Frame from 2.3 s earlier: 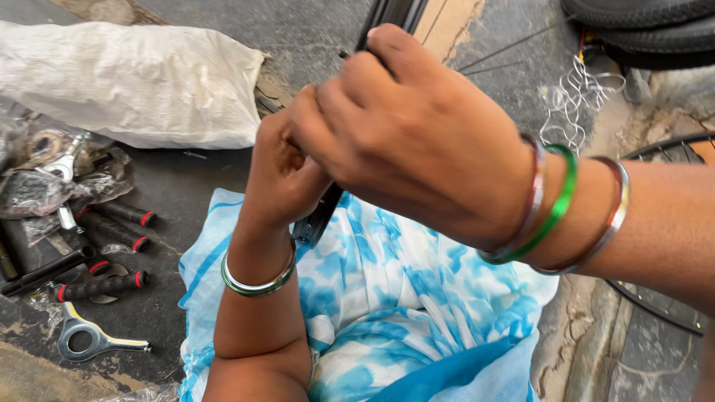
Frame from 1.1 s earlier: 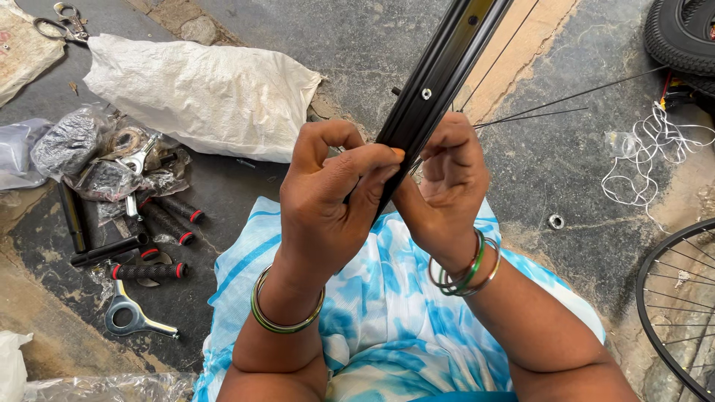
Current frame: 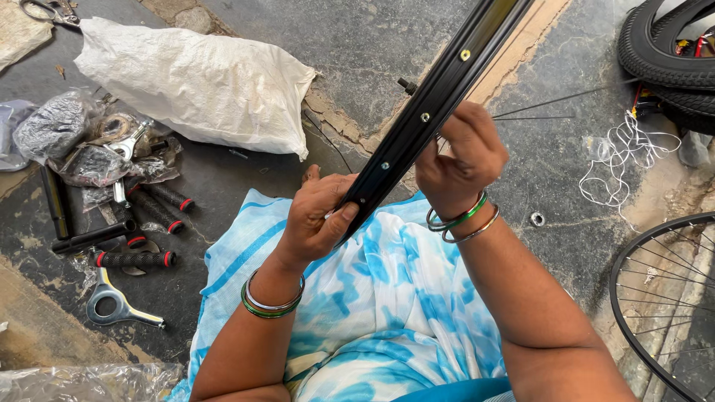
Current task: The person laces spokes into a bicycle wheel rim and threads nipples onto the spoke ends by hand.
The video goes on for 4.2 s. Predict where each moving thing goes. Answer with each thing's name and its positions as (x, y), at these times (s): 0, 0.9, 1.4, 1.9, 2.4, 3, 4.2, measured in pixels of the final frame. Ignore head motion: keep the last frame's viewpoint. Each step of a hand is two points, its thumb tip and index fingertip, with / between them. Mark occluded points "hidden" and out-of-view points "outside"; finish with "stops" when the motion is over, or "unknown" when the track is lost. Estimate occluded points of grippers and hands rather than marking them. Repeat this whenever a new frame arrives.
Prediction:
black bicycle wheel being laced: (422, 121) (425, 111) (404, 101) (399, 116) (449, 106) (406, 110) (458, 85)
small silver spoke nipple: (385, 165) (394, 148) (383, 130) (399, 110) hidden hidden hidden
left hand: (358, 206)/(372, 182) (362, 191)/(373, 177) (353, 179)/(370, 157) (368, 175)/(386, 152) (337, 128)/(348, 105) (288, 203)/(293, 210) (425, 165)/(427, 171)
right hand: (420, 122)/(418, 111) (437, 95)/(458, 105) (429, 84)/(429, 73) (443, 74)/(465, 63) (475, 168)/(475, 167) (464, 166)/(467, 168) (428, 172)/(387, 124)

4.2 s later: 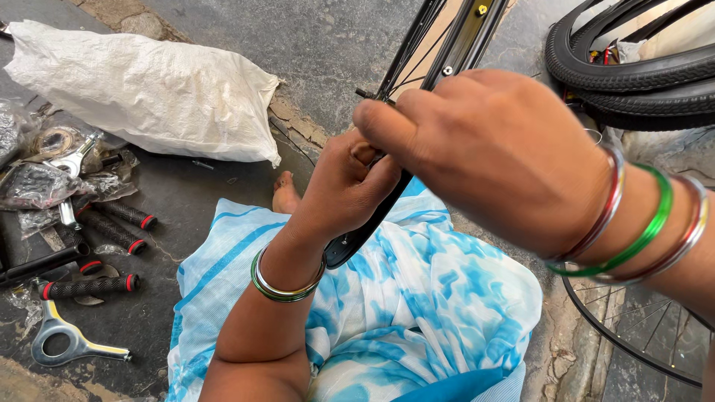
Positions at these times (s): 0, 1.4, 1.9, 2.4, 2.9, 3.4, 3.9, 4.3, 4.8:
black bicycle wheel being laced: (430, 78) (455, 105) (438, 99) (444, 89) stops
small silver spoke nipple: hidden hidden hidden hidden (431, 137) (432, 134) (432, 131) (424, 132) (416, 127)
left hand: (404, 155)/(406, 160) (410, 170)/(391, 147) (420, 132)/(423, 119) (426, 135)/(425, 119) (424, 146)/(427, 123) (419, 139)/(433, 122) (419, 144)/(414, 124) (414, 148)/(405, 128) (421, 150)/(405, 115)
right hand: (412, 157)/(373, 112) (405, 154)/(428, 143) (442, 126)/(432, 111) (411, 132)/(426, 127) (415, 135)/(426, 127) (416, 134)/(413, 116) (420, 141)/(433, 121) (413, 129)/(429, 125) (416, 119)/(425, 107)

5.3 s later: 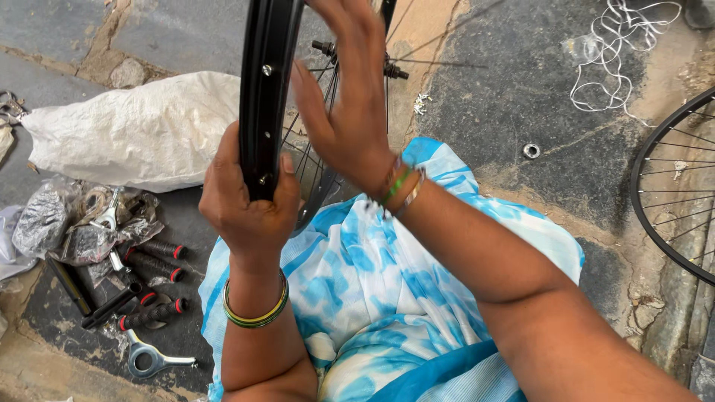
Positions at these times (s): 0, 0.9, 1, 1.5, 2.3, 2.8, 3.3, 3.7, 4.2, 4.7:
black bicycle wheel being laced: (318, 73) (358, 77) (362, 72) (357, 74) (351, 67) (350, 75) (344, 66) (345, 65) (350, 70) (353, 75)
thin black spoke: (452, 28) (456, 57) (454, 63) (453, 64) (307, 101) (317, 108) (308, 99) (309, 99) (313, 102) (315, 106)
small silver spoke nipple: (264, 179) (195, 148) (196, 143) (203, 149) hidden hidden hidden hidden hidden hidden
left hand: (286, 150)/(238, 117) (230, 113)/(163, 77) (233, 113)/(163, 69) (237, 130)/(156, 87) (259, 127)/(264, 112) (286, 134)/(269, 126) (279, 133)/(261, 126) (278, 128)/(261, 121) (283, 137)/(266, 125) (269, 131)/(251, 126)
right hand: (302, 71)/(320, 27) (414, 97)/(401, 78) (412, 83)/(409, 79) (417, 92)/(388, 68) (302, 171)/(309, 93) (322, 201)/(307, 188) (356, 102)/(353, 96) (362, 91)/(357, 92) (358, 94)/(355, 94) (359, 159)/(362, 146)

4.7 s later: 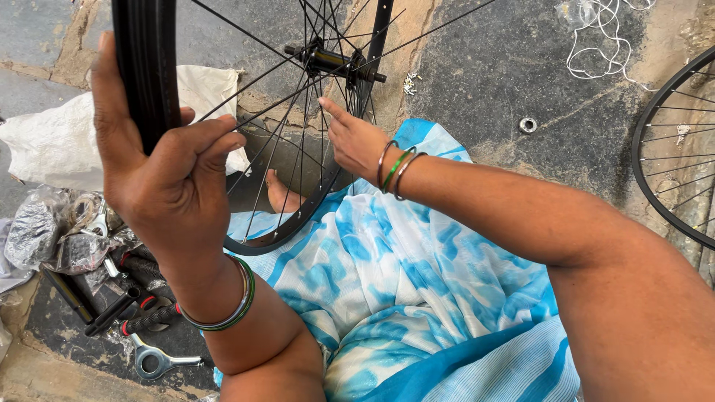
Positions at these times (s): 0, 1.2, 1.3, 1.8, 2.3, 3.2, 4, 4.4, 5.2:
black bicycle wheel being laced: (328, 61) (332, 65) (333, 63) (327, 63) (312, 72) (271, 87) (309, 79) (304, 70) (237, 132)
thin black spoke: (287, 97) (282, 99) (280, 95) (259, 82) (275, 143) hidden hidden hidden hidden
small silver spoke nipple: hidden hidden hidden hidden hidden hidden hidden (427, 93) (205, 187)
left hand: (247, 128)/(229, 124) (244, 128)/(226, 124) (241, 127)/(222, 124) (194, 115)/(174, 101) (240, 117)/(221, 122) (237, 168)/(247, 116) (184, 243)/(188, 199) (183, 234)/(193, 196) (235, 190)/(240, 137)
right hand: (354, 150)/(357, 136) (352, 88)/(352, 82) (340, 97)/(349, 83) (353, 135)/(358, 127) (308, 130)/(299, 139) (309, 117)/(302, 115) (427, 98)/(427, 94) (427, 94)/(433, 93) (229, 163)/(210, 172)

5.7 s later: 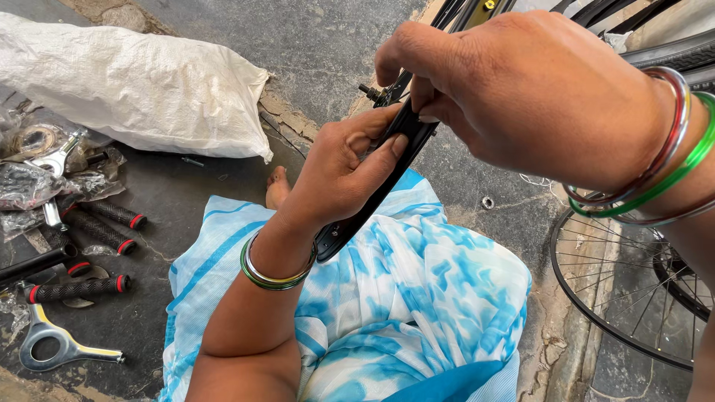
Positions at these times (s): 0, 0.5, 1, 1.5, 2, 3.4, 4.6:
black bicycle wheel being laced: (408, 123) (408, 116) (419, 135) (417, 134) (448, 91) (440, 78) (387, 111)
small silver spoke nipple: hidden hidden hidden hidden (426, 127) hidden (374, 133)
left hand: (402, 144)/(416, 108) (393, 149)/(388, 144) (398, 160)/(391, 161) (410, 150)/(410, 146) (425, 129)/(415, 94) (409, 124)/(426, 103) (352, 181)/(372, 163)
right hand: (422, 108)/(398, 66) (395, 142)/(381, 114) (397, 134)/(395, 97) (435, 156)/(419, 121) (438, 133)/(424, 107) (434, 129)/(421, 109) (408, 85)/(412, 84)

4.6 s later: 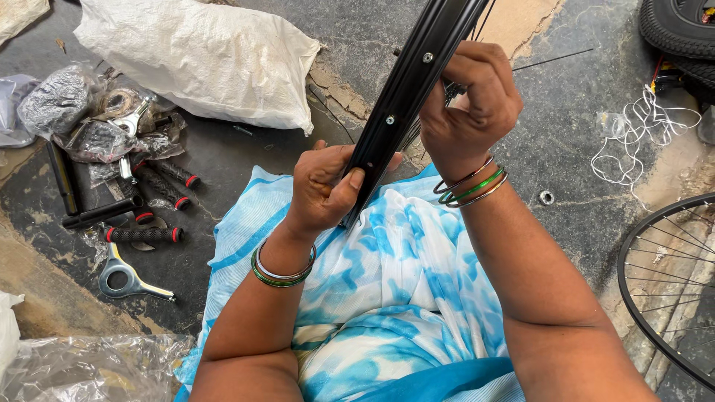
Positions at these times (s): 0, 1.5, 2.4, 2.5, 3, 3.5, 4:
black bicycle wheel being laced: (404, 95) (470, 58) (453, 106) (447, 106) (466, 85) (457, 101) (445, 91)
left hand: (362, 171)/(386, 152) (378, 126)/(376, 117) (421, 151)/(440, 130) (419, 151)/(439, 130) (426, 149)/(431, 147) (430, 162)/(430, 135) (413, 160)/(409, 143)
right hand: (431, 64)/(435, 63) (465, 136)/(468, 137) (441, 142)/(426, 85) (435, 135)/(413, 75) (435, 149)/(409, 118) (397, 149)/(405, 128) (393, 151)/(404, 138)

